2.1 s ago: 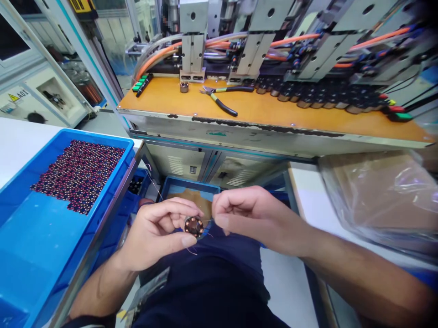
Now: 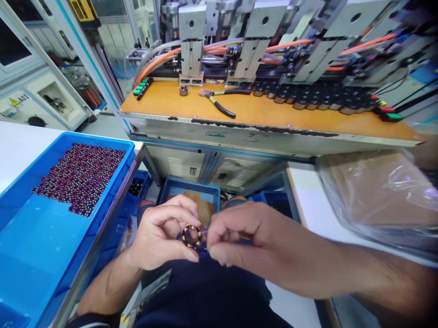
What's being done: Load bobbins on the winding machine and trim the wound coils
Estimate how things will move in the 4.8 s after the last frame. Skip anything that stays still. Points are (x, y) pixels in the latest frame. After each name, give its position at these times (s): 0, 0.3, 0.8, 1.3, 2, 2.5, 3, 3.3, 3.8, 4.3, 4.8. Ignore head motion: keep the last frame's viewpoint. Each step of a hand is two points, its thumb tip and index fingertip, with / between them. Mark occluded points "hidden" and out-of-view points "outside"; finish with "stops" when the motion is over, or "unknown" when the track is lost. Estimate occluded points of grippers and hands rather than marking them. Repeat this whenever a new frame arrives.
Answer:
copper-wound stator coil: (192, 237) (187, 237) (190, 239) (196, 229) (203, 244) (180, 230) (195, 236) (182, 232) (183, 216) (181, 218) (181, 214)
left hand: (202, 271)/(200, 226) (194, 270)/(196, 228) (194, 270)/(201, 232) (208, 255)/(202, 212) (175, 308)/(177, 234) (180, 282)/(183, 238) (178, 255)/(197, 231) (168, 287)/(161, 236) (179, 256)/(172, 228) (180, 223)/(191, 216) (186, 225)/(169, 219)
right hand: (212, 253)/(223, 269) (228, 233)/(217, 230) (215, 241)/(205, 244) (213, 226)/(207, 231) (224, 238)/(220, 242) unknown

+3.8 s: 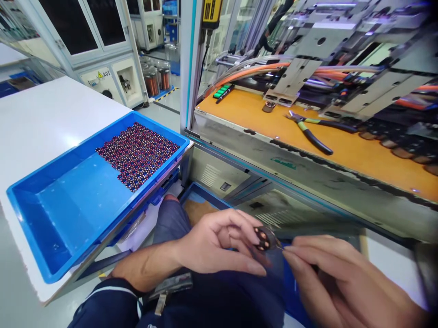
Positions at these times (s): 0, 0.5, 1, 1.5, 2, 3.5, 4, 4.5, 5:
copper-wound stator coil: (265, 239) (264, 240) (270, 236) (270, 234) (275, 226) (267, 239) (256, 209) (248, 205) (251, 208)
black and green cutting pliers: (313, 129) (313, 129) (313, 129) (313, 129) (313, 129) (313, 129) (310, 116) (331, 169) (275, 263)
left hand: (264, 283)/(249, 245) (264, 245)/(269, 242) (270, 251)/(254, 236) (268, 256)/(271, 232) (257, 237)/(265, 211) (258, 249)/(285, 245) (246, 219)/(269, 218) (240, 217)/(260, 213) (242, 220)/(264, 216)
right hand: (289, 252)/(282, 251) (293, 252)/(287, 256) (298, 239)/(293, 251) (272, 252)/(260, 238) (281, 234)/(284, 230) (300, 248)/(293, 264) (304, 123)/(315, 112) (327, 189)/(328, 159) (279, 301)/(282, 247)

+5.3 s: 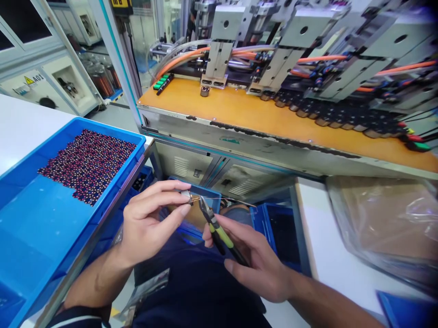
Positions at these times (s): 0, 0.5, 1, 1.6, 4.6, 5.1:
copper-wound stator coil: (187, 197) (188, 197) (190, 204) (190, 208) hidden hidden
black and green cutting pliers: (220, 232) (219, 234) (225, 231) (224, 237) (245, 104) (245, 104)
left hand: (185, 209)/(193, 200) (186, 210)/(194, 201) (188, 219)/(174, 203) (185, 222)/(173, 202) unknown
right hand: (228, 262)/(215, 215) (222, 258)/(213, 218) (236, 263)/(222, 217) (238, 278)/(225, 226) unknown

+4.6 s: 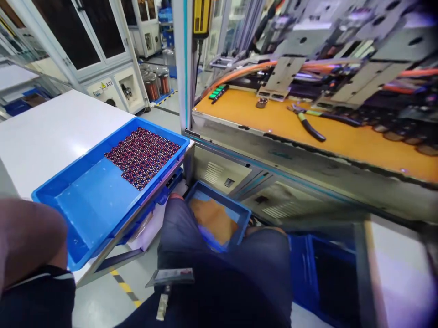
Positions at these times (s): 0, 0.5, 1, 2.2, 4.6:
copper-wound stator coil: (261, 103) (261, 103) (261, 103) (255, 199) (236, 197)

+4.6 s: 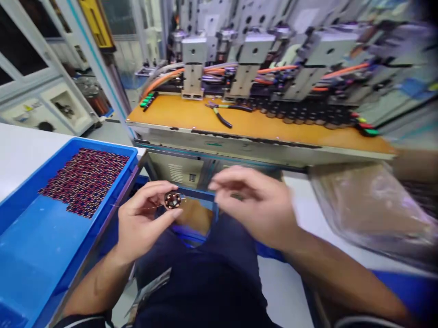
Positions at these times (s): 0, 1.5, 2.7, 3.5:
copper-wound stator coil: (172, 200) (199, 228) (190, 222) (186, 229)
left hand: (180, 212)/(173, 190) (201, 241)/(208, 216) (195, 240)/(191, 211) (196, 256)/(197, 223)

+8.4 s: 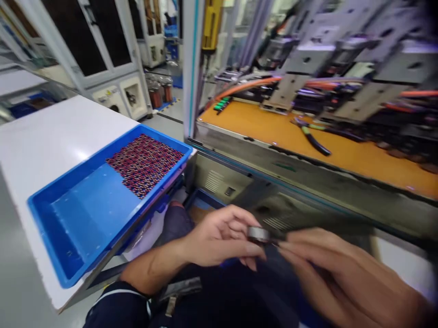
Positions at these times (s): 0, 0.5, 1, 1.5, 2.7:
copper-wound stator coil: (259, 235) (270, 229) (277, 234) (267, 224) (277, 220)
left hand: (262, 256)/(255, 229) (268, 247)/(257, 221) (270, 253)/(277, 229) (269, 243)/(278, 227) (259, 229)/(288, 222)
right hand: (283, 247)/(278, 250) (286, 238)/(285, 241) (297, 239)/(298, 244) (276, 240)/(261, 234) (279, 228)/(283, 235)

